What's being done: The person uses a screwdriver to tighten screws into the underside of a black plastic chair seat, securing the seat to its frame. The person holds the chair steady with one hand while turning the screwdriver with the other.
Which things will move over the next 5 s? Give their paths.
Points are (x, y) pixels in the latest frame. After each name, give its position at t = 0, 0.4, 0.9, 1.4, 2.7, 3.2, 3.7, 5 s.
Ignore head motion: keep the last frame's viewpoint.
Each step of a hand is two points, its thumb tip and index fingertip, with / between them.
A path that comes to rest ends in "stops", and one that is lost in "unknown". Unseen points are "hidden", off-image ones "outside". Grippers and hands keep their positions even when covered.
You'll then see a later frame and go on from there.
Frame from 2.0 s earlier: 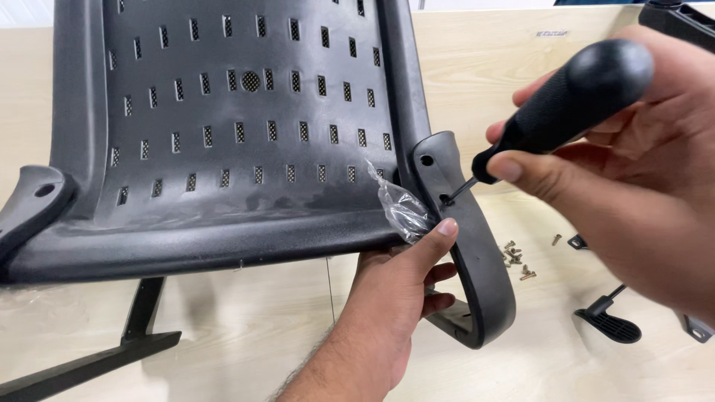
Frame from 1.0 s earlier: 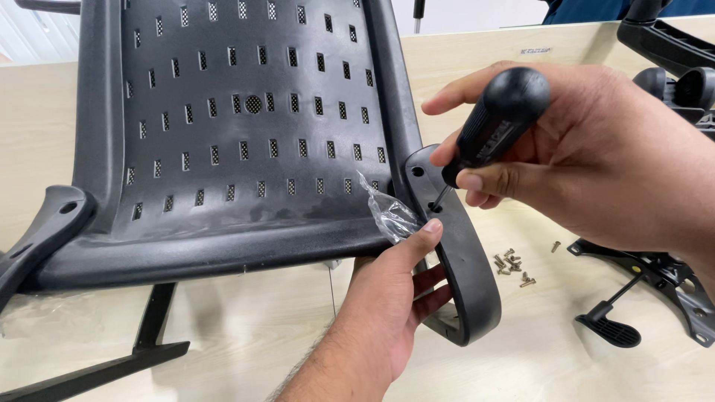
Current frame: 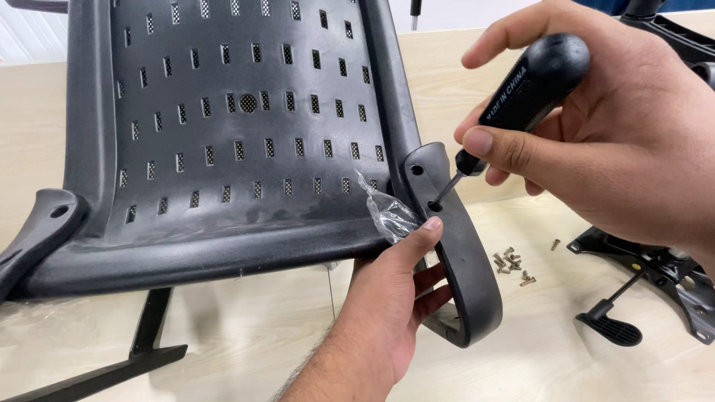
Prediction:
black-handled screwdriver: (508, 115) (510, 114) (517, 123) (471, 111) (514, 98) (510, 111) (527, 101) (521, 99)
right hand: (477, 132)/(480, 77) (487, 141)/(486, 113) (494, 157)/(483, 131) (449, 141)/(453, 125) (512, 64)/(530, 49) (506, 115)/(501, 73) (492, 101)/(532, 49) (507, 104)/(512, 44)

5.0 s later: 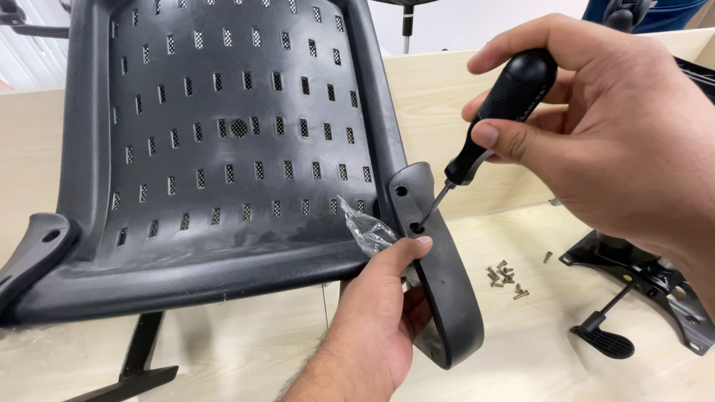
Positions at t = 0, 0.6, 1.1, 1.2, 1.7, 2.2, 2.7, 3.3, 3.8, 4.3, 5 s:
black-handled screwdriver: (492, 125) (470, 138) (484, 137) (481, 134) (493, 128) (494, 131) (473, 138) (421, 99) (523, 167) (503, 167) (391, 275)
black perforated plastic chair shell with armrests: (238, 162) (242, 161) (241, 160) (240, 160) (237, 157) (230, 164) (220, 183) (183, 216) (175, 231) (157, 235) (154, 312)
left hand: (423, 235)/(418, 251) (427, 234)/(423, 251) (427, 233)/(426, 252) (427, 231)/(425, 250) (430, 234)/(429, 257) (382, 312)/(366, 327) (287, 280)/(298, 295) (326, 272)/(335, 257) (334, 294)/(343, 280) (305, 289)/(315, 279) outside
right hand: (478, 130)/(480, 75) (447, 157)/(441, 117) (475, 150)/(472, 111) (466, 149)/(469, 113) (472, 138)/(476, 98) (477, 129)/(484, 80) (435, 151)/(459, 51) (374, 98)/(373, 90) (521, 108)/(487, 108) (516, 119)/(478, 149) (427, 216)/(378, 222)

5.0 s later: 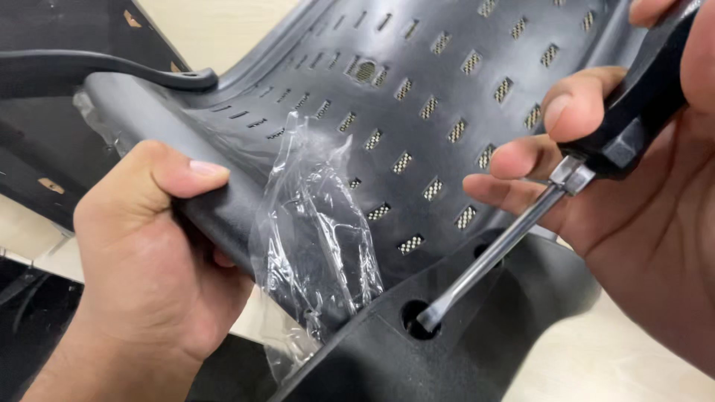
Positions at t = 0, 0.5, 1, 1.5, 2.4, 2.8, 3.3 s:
black-handled screwdriver: (609, 140) (518, 221) (561, 203) (502, 296) (373, 274) (435, 222) (449, 281)
black perforated plastic chair shell with armrests: (352, 117) (365, 200) (430, 230) (408, 219) (392, 160) (392, 167) (420, 175)
left hand: (207, 173)/(215, 175) (337, 160)/(322, 172) (396, 132)/(380, 147) (352, 183)/(343, 205) (297, 128)/(282, 85) (384, 142)/(355, 128) (375, 164)/(364, 148)
right hand: (714, 64)/(629, 66) (559, 185)/(522, 169) (614, 175)/(578, 147) (489, 311)/(493, 266) (333, 295)/(355, 235) (420, 235)/(421, 186) (429, 290)/(437, 244)

